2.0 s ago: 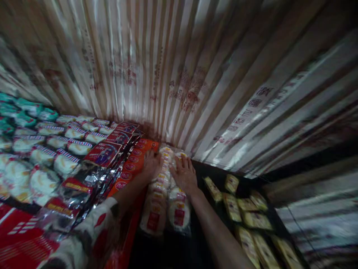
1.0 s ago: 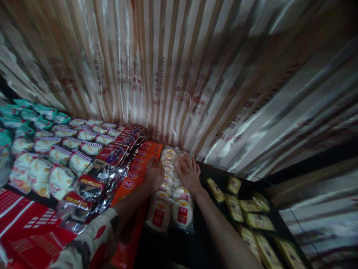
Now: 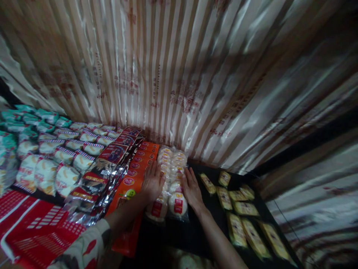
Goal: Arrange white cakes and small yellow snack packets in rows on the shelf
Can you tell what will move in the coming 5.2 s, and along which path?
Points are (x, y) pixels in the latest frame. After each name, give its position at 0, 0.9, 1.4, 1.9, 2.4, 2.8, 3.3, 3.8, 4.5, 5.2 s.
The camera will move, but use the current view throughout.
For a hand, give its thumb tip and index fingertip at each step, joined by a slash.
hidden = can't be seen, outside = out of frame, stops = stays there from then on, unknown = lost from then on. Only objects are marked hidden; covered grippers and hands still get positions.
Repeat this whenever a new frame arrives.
round white cake in clear wrapper with red label: hidden hidden hidden hidden (176, 268) outside outside (173, 260) (184, 231) (178, 216)
left hand: (163, 177)/(161, 165) outside outside/(174, 249) (168, 261)/(171, 243) outside/(169, 263) outside/(180, 265) (172, 258)/(167, 236) (167, 258)/(169, 233) (172, 262)/(181, 240) (174, 252)/(180, 230)
right hand: (183, 176)/(184, 169) (208, 245)/(204, 229) outside/(178, 268) outside outside outside/(200, 258) outside outside/(193, 250) (190, 235)/(190, 230) (184, 220)/(185, 212)

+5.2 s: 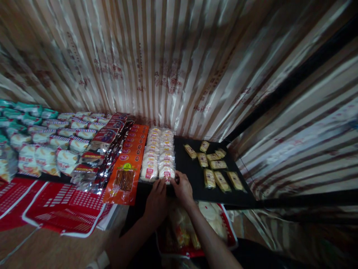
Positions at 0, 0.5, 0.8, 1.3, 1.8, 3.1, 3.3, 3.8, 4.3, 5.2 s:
round white cake in clear wrapper with red label: hidden hidden hidden (179, 217) (173, 207) (168, 185) (168, 184) (168, 181) stops
left hand: (164, 197)/(169, 184) (174, 222)/(181, 211) (176, 231)/(177, 211) (174, 229)/(180, 220) (165, 214)/(164, 203) (162, 199)/(165, 186) (162, 199)/(167, 187) (163, 198)/(168, 184) (163, 195)/(167, 181) (179, 230)/(180, 211)
right hand: (172, 177)/(173, 173) (187, 198)/(183, 194) (188, 220)/(184, 211) (187, 223)/(183, 209) (177, 213)/(176, 207) (172, 183)/(172, 180) (173, 183)/(173, 180) (172, 181)/(174, 175) (172, 178)/(174, 173) (193, 222)/(185, 211)

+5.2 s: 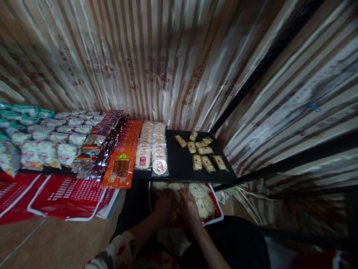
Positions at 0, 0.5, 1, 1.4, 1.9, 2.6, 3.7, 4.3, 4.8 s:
round white cake in clear wrapper with red label: hidden (176, 194) (167, 188) (155, 184) (148, 183) (142, 170) (144, 165) stops
left hand: (172, 207)/(173, 192) (169, 202)/(172, 198) (156, 188)/(161, 191) (143, 179)/(147, 180) (140, 180)/(143, 177) (136, 168)/(134, 156) (144, 166)/(144, 158) (167, 203)/(172, 195) (179, 209)/(180, 200)
right hand: (183, 199)/(177, 192) (185, 200)/(178, 189) (174, 188)/(174, 180) (160, 183)/(163, 179) (153, 186)/(155, 179) (148, 173)/(149, 168) (157, 169)/(158, 162) (180, 189)/(176, 183) (188, 206)/(184, 196)

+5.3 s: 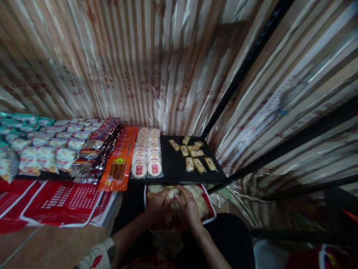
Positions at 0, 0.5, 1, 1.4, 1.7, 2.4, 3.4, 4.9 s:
round white cake in clear wrapper with red label: (173, 194) (159, 197) (155, 188) (154, 174) (155, 171) (155, 168) (156, 163) (156, 161)
right hand: (177, 195)/(177, 187) (165, 197)/(167, 183) (157, 190)/(157, 183) (158, 176)/(158, 172) (160, 173)/(162, 167) (159, 170)/(162, 166) (162, 160)/(165, 154) (154, 128)/(154, 126)

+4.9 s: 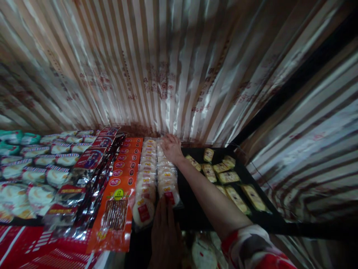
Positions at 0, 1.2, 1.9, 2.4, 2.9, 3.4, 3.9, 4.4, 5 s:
round white cake in clear wrapper with red label: hidden hidden outside (182, 243) (169, 209) (169, 204) stops
right hand: (162, 143)/(162, 139) outside/(202, 259) outside/(193, 258) (186, 247)/(184, 235) (173, 208)/(172, 202) (180, 207)/(182, 193) (189, 256)/(183, 243) (184, 245)/(178, 231) outside/(184, 253)

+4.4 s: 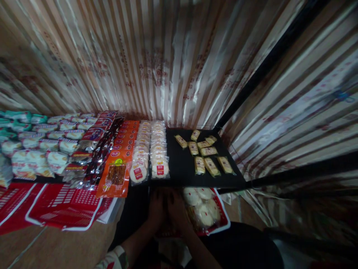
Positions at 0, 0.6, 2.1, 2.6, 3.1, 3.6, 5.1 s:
round white cake in clear wrapper with red label: hidden hidden (150, 198) (160, 186) (163, 183) (156, 184) (139, 172)
left hand: (163, 202)/(164, 191) (161, 205)/(167, 202) (145, 200)/(150, 186) (138, 187)/(140, 177) (139, 183)/(143, 174) (136, 183)/(143, 172) (139, 186)/(141, 174)
right hand: (170, 196)/(167, 189) (169, 204)/(168, 196) (155, 202)/(156, 189) (162, 190)/(164, 185) (165, 187)/(166, 183) (158, 187)/(160, 184) (160, 173)/(162, 165)

